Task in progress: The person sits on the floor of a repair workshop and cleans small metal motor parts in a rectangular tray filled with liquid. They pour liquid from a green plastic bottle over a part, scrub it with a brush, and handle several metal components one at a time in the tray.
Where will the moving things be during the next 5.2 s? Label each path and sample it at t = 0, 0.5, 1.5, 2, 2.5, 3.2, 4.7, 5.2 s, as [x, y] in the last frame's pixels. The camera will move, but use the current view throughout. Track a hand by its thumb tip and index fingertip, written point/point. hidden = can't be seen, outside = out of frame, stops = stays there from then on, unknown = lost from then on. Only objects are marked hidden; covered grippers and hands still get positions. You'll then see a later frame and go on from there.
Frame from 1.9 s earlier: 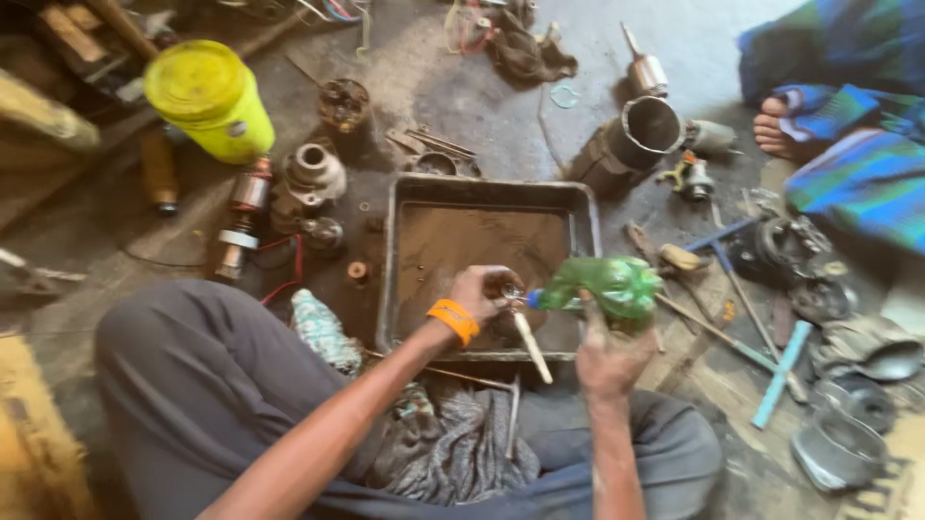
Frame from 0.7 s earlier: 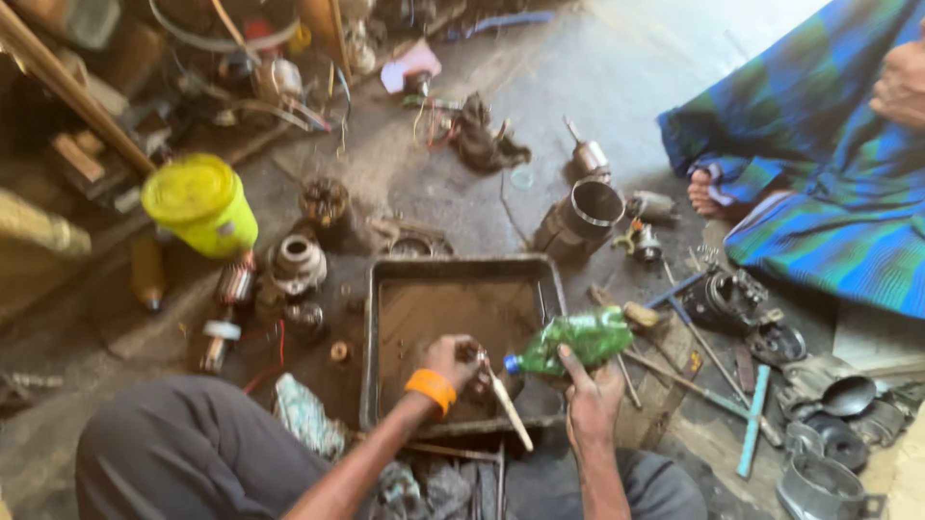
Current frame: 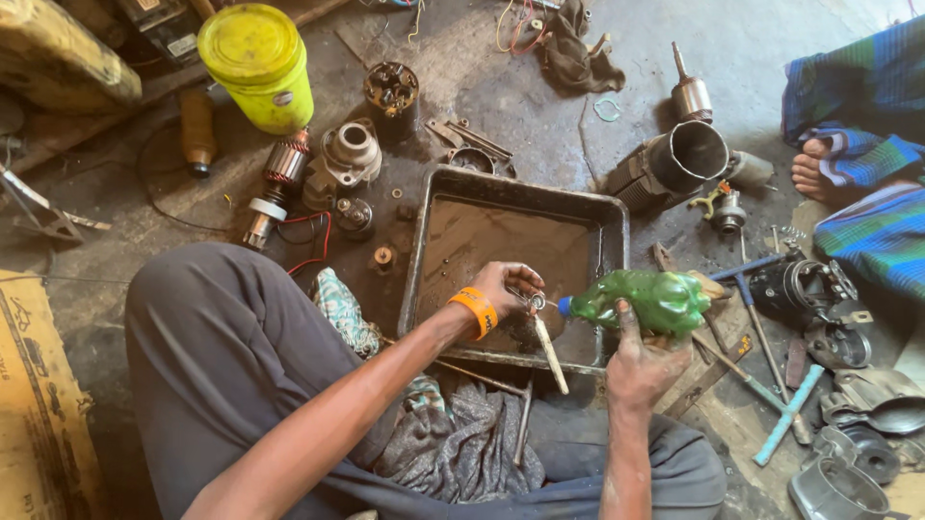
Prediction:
green plastic bottle: [642, 300] [639, 289] [650, 299] [635, 301] [658, 312] [638, 310] [624, 301] [672, 296]
blue bottle cap: [565, 306] [566, 295] [571, 304] [559, 316] [578, 317] [565, 318] [593, 334] [641, 310]
left hand: [530, 312]/[538, 288] [528, 302]/[542, 282] [544, 289]/[539, 301] [546, 293]/[538, 304] [546, 315]/[547, 300] [547, 317]/[546, 301] [555, 324]/[533, 320] [565, 323]/[555, 316]
right hand: [621, 304]/[657, 294] [617, 294]/[651, 282] [631, 304]/[672, 285] [616, 307]/[655, 288] [634, 314]/[678, 295] [621, 312]/[657, 297] [634, 333]/[621, 324] [671, 308]/[663, 292]

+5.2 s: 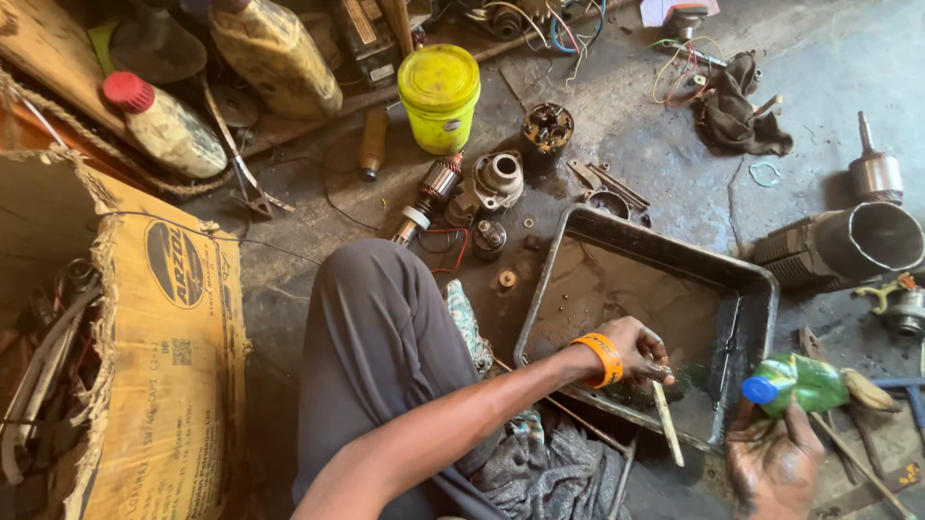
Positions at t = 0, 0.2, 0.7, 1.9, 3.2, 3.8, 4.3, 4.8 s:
green plastic bottle: [801, 384] [792, 381] [789, 380] [815, 401] [763, 376] [820, 397] [817, 396] [778, 382]
blue bottle cap: [759, 390] [748, 387] [740, 384] [757, 398] [674, 360] [715, 368] [727, 381] [688, 372]
small metal ring part: hidden hidden hidden hidden [635, 353] [676, 395] hidden hidden
left hand: [667, 381]/[655, 372] [673, 382]/[656, 370] [666, 373]/[652, 367] [645, 359]/[639, 357] [638, 356]/[648, 349] [644, 351]/[649, 337] [669, 372]/[684, 371] [586, 340]/[587, 334]
right hand: [798, 398]/[790, 378] [791, 394]/[784, 373] [785, 392]/[779, 372] [810, 419]/[802, 399] [736, 376]/[774, 369] [789, 397]/[823, 382] [801, 405]/[799, 384] [765, 393]/[761, 373]

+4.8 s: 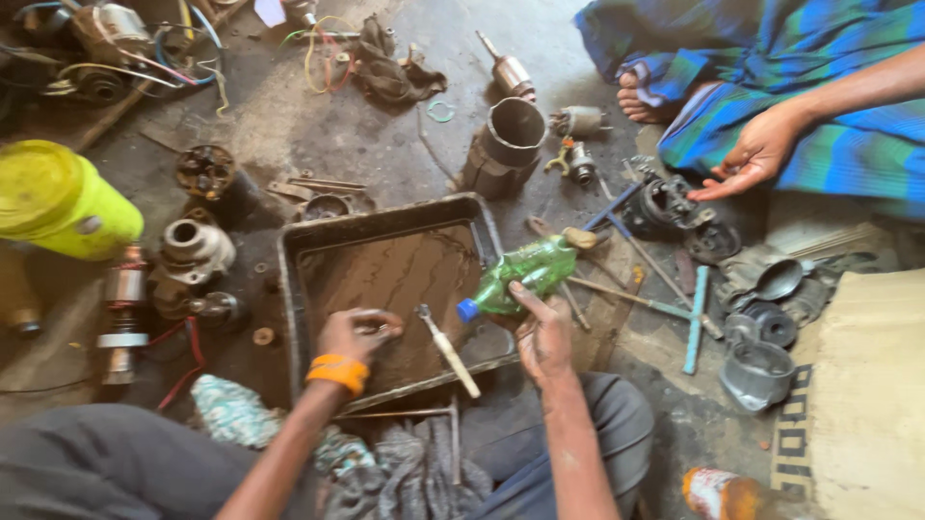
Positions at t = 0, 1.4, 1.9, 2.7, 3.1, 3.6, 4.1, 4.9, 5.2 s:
green plastic bottle: [525, 274] [511, 283] [527, 279] [516, 285] [518, 287] [513, 290] [518, 276] [513, 294] [513, 296]
blue bottle cap: [467, 309] [454, 326] [474, 318] [455, 324] [458, 324] [452, 326] [457, 317] [453, 327] [453, 327]
left hand: [395, 331]/[393, 325] [409, 330]/[411, 325] [430, 356]/[435, 338] [446, 336]/[443, 316] [441, 327]/[445, 311] [440, 313]/[449, 320] [448, 323]/[451, 317] stops
right hand: [521, 289]/[514, 274] [505, 295]/[504, 298] [521, 292]/[516, 280] [499, 301]/[522, 271] [500, 302]/[526, 274] [497, 300]/[524, 273] [502, 293]/[519, 266] [500, 308]/[522, 279] [498, 309]/[521, 281]

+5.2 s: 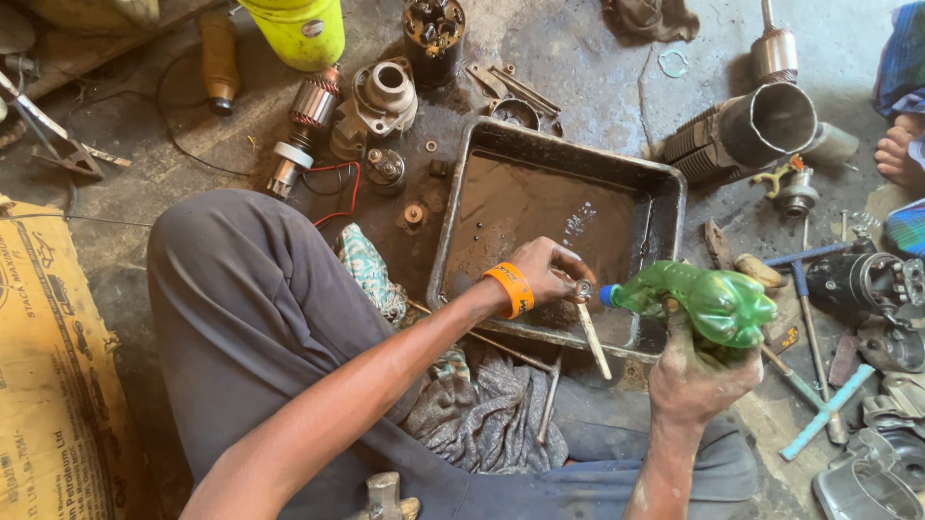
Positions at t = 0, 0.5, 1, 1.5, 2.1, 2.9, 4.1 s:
green plastic bottle: [694, 298] [718, 290] [725, 290] [704, 360] [581, 507] outside outside
blue bottle cap: [607, 295] [618, 285] [652, 320] [686, 442] outside outside outside
small metal ring part: [582, 290] [581, 288] [542, 291] [507, 294] stops
left hand: [578, 290]/[588, 284] [581, 279]/[587, 280] [553, 273]/[555, 264] [531, 257]/[525, 245] outside/[639, 465] outside outside
right hand: [671, 303]/[710, 287] [691, 292]/[745, 273] [716, 306]/[747, 278] [716, 374]/[723, 337] [620, 486]/[606, 473] outside outside

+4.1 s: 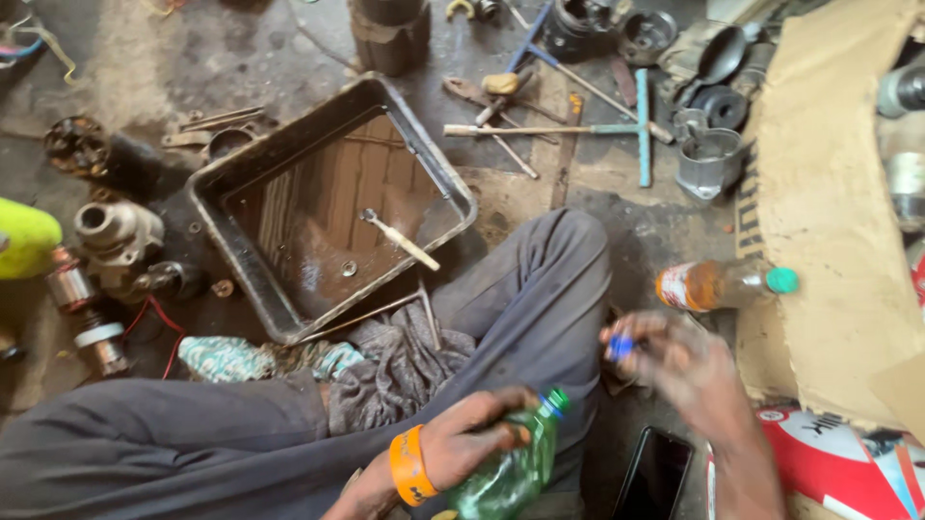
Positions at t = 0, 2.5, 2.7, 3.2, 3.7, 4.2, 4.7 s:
green plastic bottle: [509, 462] hidden [623, 171] [548, 185] [532, 170] [532, 197] [533, 200]
blue bottle cap: [620, 347] hidden [619, 282] [619, 282] hidden hidden hidden
clear bottle of amber liquid: [715, 285] hidden [718, 330] [720, 296] [646, 201] [625, 205] [616, 204]
teal bottle cap: [782, 280] hidden hidden [581, 99] [610, 179] stops
left hand: [522, 440]/[541, 410] [734, 219]/[732, 195] [668, 119]/[668, 103] [596, 116]/[568, 104] [573, 188]/[577, 165] [572, 215]/[573, 180] [568, 218]/[570, 181]

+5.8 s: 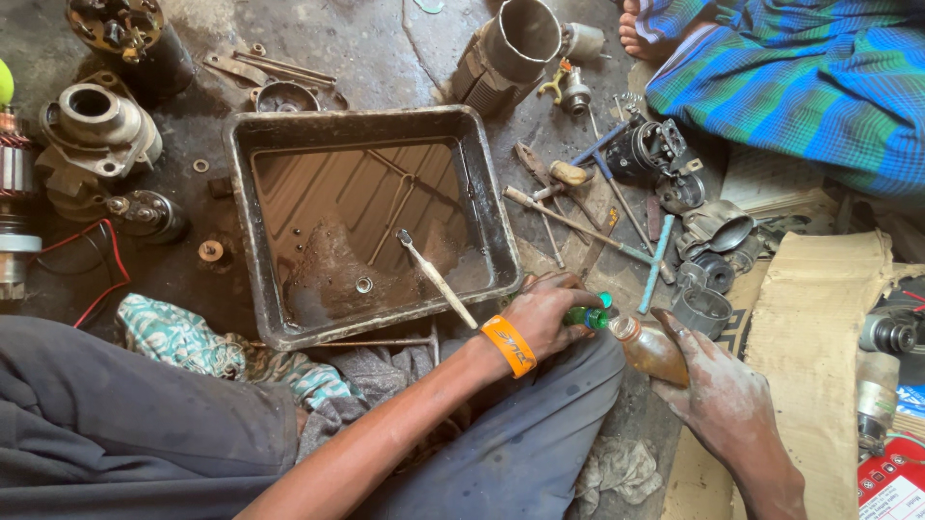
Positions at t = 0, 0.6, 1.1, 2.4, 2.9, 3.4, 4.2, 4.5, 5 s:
green plastic bottle: [561, 309] [560, 308] [562, 303] [547, 315] stops
clear bottle of amber liquid: [652, 350] [649, 348] [640, 338] [632, 352] stops
right hand: [656, 390]/[668, 316] [655, 390]/[665, 311] [639, 376]/[654, 296] [639, 394]/[647, 313] stops

